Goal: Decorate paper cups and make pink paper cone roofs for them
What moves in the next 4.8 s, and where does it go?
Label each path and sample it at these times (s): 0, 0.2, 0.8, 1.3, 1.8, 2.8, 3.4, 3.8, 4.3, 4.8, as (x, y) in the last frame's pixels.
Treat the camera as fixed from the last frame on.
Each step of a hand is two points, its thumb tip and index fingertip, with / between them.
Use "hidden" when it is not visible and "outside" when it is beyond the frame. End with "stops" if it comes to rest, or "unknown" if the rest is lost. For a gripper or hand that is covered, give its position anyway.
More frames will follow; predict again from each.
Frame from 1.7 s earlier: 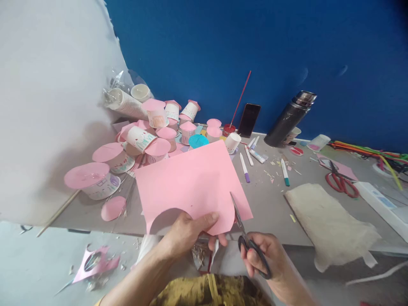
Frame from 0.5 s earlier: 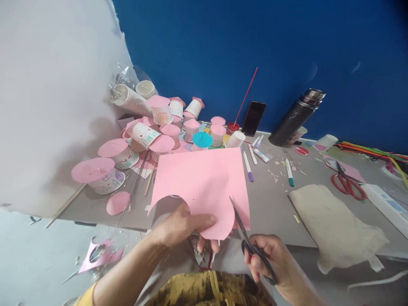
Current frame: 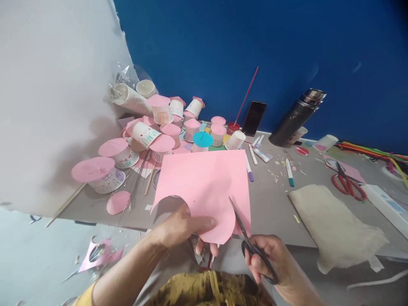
left hand: (223, 223)/(218, 246) (220, 223)/(216, 247) (221, 230)/(218, 250) (218, 231)/(220, 247) (214, 225)/(215, 234) (211, 231)/(215, 242) (210, 233)/(217, 242) (209, 235)/(212, 243) (208, 236)/(210, 244) (207, 241)/(218, 245)
right hand: (250, 260)/(245, 267) (250, 261)/(246, 267) (252, 261)/(248, 271) (250, 260)/(250, 272) (250, 261)/(252, 273) (264, 263)/(258, 279) (258, 259)/(264, 275) stops

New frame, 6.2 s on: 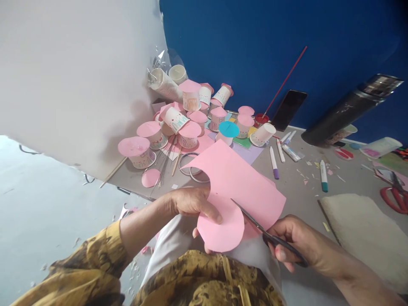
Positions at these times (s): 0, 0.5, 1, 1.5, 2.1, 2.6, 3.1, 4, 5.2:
black-handled scissors: (265, 233) (256, 220) (257, 228) (259, 227) (258, 224) (259, 226) (265, 228) stops
pink paper sheet: (241, 179) (245, 172) (248, 178) (251, 175) (250, 177) (252, 177) (259, 178) (262, 180) (264, 188)
left hand: (223, 227)/(234, 229) (220, 200)/(223, 198) (224, 203)/(224, 207) (228, 201)/(228, 205) (228, 202)/(232, 199) (228, 203)/(232, 201) (232, 204)/(234, 201) (234, 205)/(237, 202) (229, 214)/(234, 207)
right hand: (273, 253)/(284, 261) (258, 232)/(267, 249) (260, 242)/(263, 261) (259, 241)/(259, 255) (263, 237)/(263, 257) (264, 240)/(264, 256) (269, 240)/(265, 257) (271, 245)/(270, 256) (269, 244)/(272, 258)

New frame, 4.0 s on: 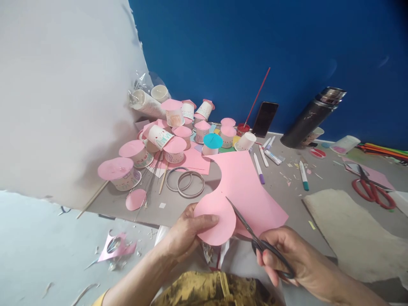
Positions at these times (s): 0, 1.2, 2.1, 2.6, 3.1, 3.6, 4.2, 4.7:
pink paper sheet: (246, 190) (249, 197) (248, 196) (247, 197) (250, 201) stops
left hand: (221, 218)/(226, 214) (217, 229)/(223, 220) (216, 229)/(223, 220) (216, 231)/(223, 224) (215, 236)/(222, 229) (213, 222)/(224, 211) (214, 225)/(224, 218) (214, 225)/(222, 220)

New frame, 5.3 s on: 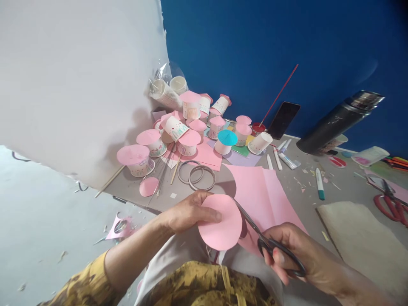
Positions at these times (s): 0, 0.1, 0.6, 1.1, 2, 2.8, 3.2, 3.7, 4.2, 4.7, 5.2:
black-handled scissors: (263, 237) (262, 237) (262, 235) (261, 235) (260, 235) (283, 216) (262, 198) (270, 196) (279, 205) (290, 247) (289, 244)
pink paper circle: (220, 222) (220, 223) (221, 223) (219, 223) (219, 227) (220, 211) (237, 232) (269, 229) (257, 228) (251, 244) (249, 240)
left hand: (224, 222)/(228, 216) (224, 222)/(228, 217) (224, 222)/(226, 220) (223, 224)/(225, 222) (224, 228)/(229, 226) (223, 206)/(227, 207) (241, 224)/(239, 218) (276, 226)/(262, 214) (265, 225)/(254, 212) (260, 237)/(255, 222) (259, 232)/(256, 218)
right hand: (270, 249)/(272, 268) (269, 248)/(272, 267) (268, 250)/(272, 265) (267, 247)/(273, 265) (266, 250)/(276, 264) (273, 220)/(279, 213) (267, 207)/(270, 197) (273, 205)/(278, 206) (273, 210)/(283, 219) (313, 287)/(288, 271) (305, 271)/(298, 274)

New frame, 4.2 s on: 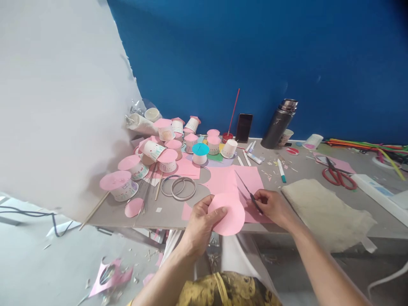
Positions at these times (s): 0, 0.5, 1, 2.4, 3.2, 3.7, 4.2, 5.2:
black-handled scissors: (251, 196) (250, 219) (250, 218) (248, 194) (241, 219) (242, 220) (241, 220) (253, 188)
pink paper circle: (226, 213) (221, 226) (220, 223) (224, 218) (214, 222) (214, 220) (213, 221) (220, 209)
left hand: (229, 207)/(225, 203) (224, 216)/(225, 210) (223, 214)/(225, 207) (227, 213)/(228, 208) (213, 206)/(218, 214) (214, 205)/(216, 218) (213, 205)/(216, 217) (218, 196)/(221, 199)
right hand: (246, 201)/(257, 207) (259, 238)/(257, 242) (257, 231)/(263, 242) (229, 210)/(236, 205) (248, 234)/(252, 243) (246, 237)/(255, 243) (246, 238)/(257, 240) (256, 196)/(267, 196)

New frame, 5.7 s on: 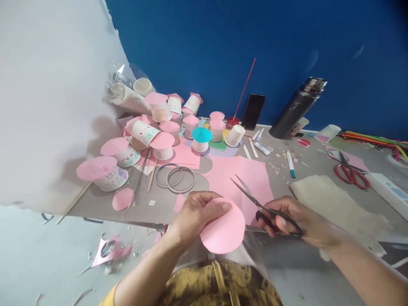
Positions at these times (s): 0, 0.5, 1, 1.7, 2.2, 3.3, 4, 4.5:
black-handled scissors: (263, 209) (259, 226) (258, 227) (260, 183) stops
pink paper circle: (222, 225) (223, 235) (221, 236) (226, 202) (225, 195) (228, 204) stops
left hand: (230, 203)/(227, 213) (234, 211)/(235, 219) (233, 212)/(230, 220) (219, 186)/(224, 189) (217, 190)/(221, 177) (229, 199)/(235, 203) (225, 197)/(230, 205) (225, 196)/(226, 202)
right hand: (273, 223)/(261, 230) (274, 246)/(272, 250) (264, 246)/(274, 248) (264, 189)/(271, 191) (263, 189)/(256, 175) (235, 198)/(240, 190) (230, 195)/(233, 202) (222, 200)/(222, 204)

